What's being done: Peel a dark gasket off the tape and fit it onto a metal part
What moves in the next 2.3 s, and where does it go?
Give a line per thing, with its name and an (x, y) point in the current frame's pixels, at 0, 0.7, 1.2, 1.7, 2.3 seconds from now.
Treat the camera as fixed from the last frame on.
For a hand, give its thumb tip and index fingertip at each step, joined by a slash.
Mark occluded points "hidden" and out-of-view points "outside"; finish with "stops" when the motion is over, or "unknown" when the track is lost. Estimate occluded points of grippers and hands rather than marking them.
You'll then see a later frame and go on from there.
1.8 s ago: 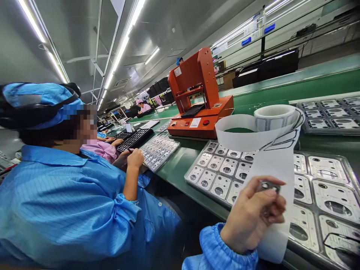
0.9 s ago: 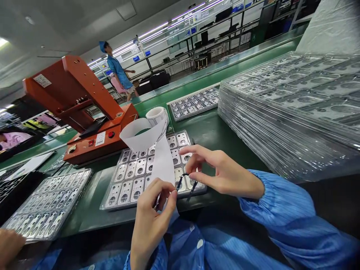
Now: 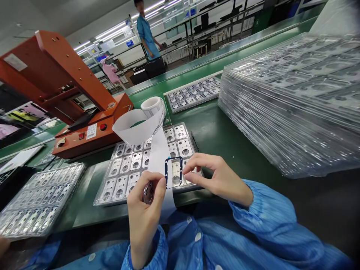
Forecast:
silver metal part with holes: (148, 193) (148, 190) (149, 196) (193, 192) (192, 184)
dark gasket: (174, 172) (178, 169) (199, 163) (204, 142) (198, 152)
left hand: (164, 177)/(165, 187) (159, 175)/(163, 172) (146, 178)/(156, 171) (186, 186)/(195, 175) (184, 186)/(197, 201)
right hand: (184, 175)/(184, 177) (196, 173)/(197, 178) (205, 174)/(208, 177) (201, 178)/(200, 156) (201, 172)/(201, 165)

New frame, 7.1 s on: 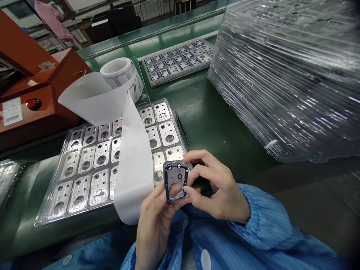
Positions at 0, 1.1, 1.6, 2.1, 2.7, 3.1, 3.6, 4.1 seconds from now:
left hand: (164, 189)/(175, 178) (190, 190)/(183, 181) (185, 188)/(179, 186) (186, 185)/(181, 181) stops
right hand: (189, 187)/(190, 189) (192, 182)/(189, 189) (193, 184)/(187, 189) (197, 167)/(186, 161) (186, 164)/(180, 163) (184, 164)/(183, 168) stops

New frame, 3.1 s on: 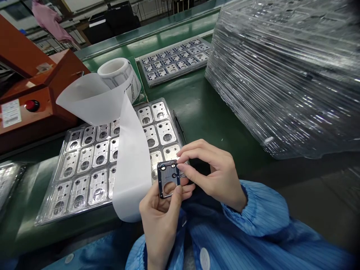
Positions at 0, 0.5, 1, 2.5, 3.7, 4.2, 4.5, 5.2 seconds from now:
silver metal part with holes: (169, 178) (168, 178) (169, 178) (172, 176) (177, 181) (178, 184) (179, 183) (180, 193)
dark gasket: (169, 178) (168, 178) (169, 178) (172, 176) (177, 181) (178, 184) (179, 183) (180, 193)
left hand: (184, 184)/(179, 180) (184, 184)/(178, 179) (183, 184)/(180, 180) (175, 185)/(172, 183) (177, 184)/(177, 189) (175, 183)/(180, 196) (171, 179)/(170, 176) (173, 184)/(179, 193)
right hand: (181, 163)/(180, 166) (181, 162)/(179, 166) (181, 162)/(179, 166) (189, 164)/(185, 156) (186, 166)/(190, 171) (184, 170)/(188, 174) (185, 168)/(187, 176) (180, 179)/(185, 186)

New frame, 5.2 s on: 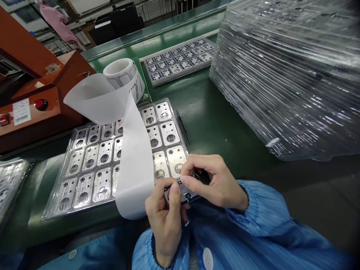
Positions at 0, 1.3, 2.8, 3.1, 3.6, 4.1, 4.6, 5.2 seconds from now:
silver metal part with holes: (183, 192) (184, 193) (186, 188) (187, 185) (186, 188) (178, 191) (175, 186) (172, 185)
dark gasket: (183, 192) (184, 193) (186, 188) (187, 185) (186, 188) (178, 191) (175, 186) (172, 185)
left hand: (177, 183)/(182, 192) (156, 185)/(180, 193) (166, 186)/(178, 193) (165, 187)/(178, 194) (163, 187)/(177, 196) (153, 190)/(169, 193) (160, 186)/(168, 184) (171, 180)/(182, 216)
right hand: (183, 178)/(188, 185) (187, 171)/(186, 164) (199, 156)/(194, 158) (195, 167)/(194, 158) (197, 169)/(195, 168) (195, 182)/(193, 176) (195, 181)/(195, 177) (193, 182)/(192, 175)

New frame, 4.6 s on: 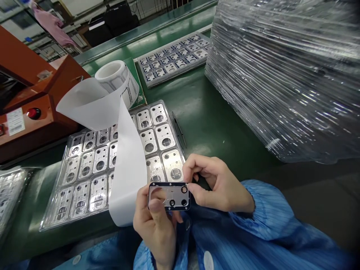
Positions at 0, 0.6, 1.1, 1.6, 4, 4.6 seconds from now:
left hand: (153, 197)/(163, 192) (166, 188)/(179, 225) (168, 188)/(175, 224) (166, 188)/(175, 223) (4, 167)/(5, 165) (117, 119)/(116, 119)
right hand: (190, 189)/(190, 185) (188, 190)/(186, 184) (190, 193)/(194, 184) (190, 190)/(193, 186) (174, 186)/(181, 189) (115, 110)/(124, 110)

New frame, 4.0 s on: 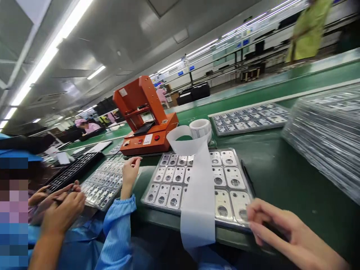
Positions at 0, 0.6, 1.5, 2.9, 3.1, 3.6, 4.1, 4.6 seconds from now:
white gasket tape roll with trailing strip: (201, 156) (202, 157) (227, 156) (218, 156) (218, 157) (217, 159) (216, 160) (213, 161)
left hand: (144, 157)/(142, 156) (198, 151)/(195, 151) (197, 142)/(194, 136) (181, 124)/(178, 122) (187, 125)/(184, 120) (197, 127)/(196, 125) (201, 160)/(199, 186) (213, 176)/(211, 175)
right hand: (248, 222)/(253, 232) (203, 147)/(205, 148) (230, 165)/(237, 169) (229, 177)/(239, 181) (228, 179)/(239, 183) (224, 188)/(224, 187) (226, 196)/(223, 196) (233, 203)/(230, 206)

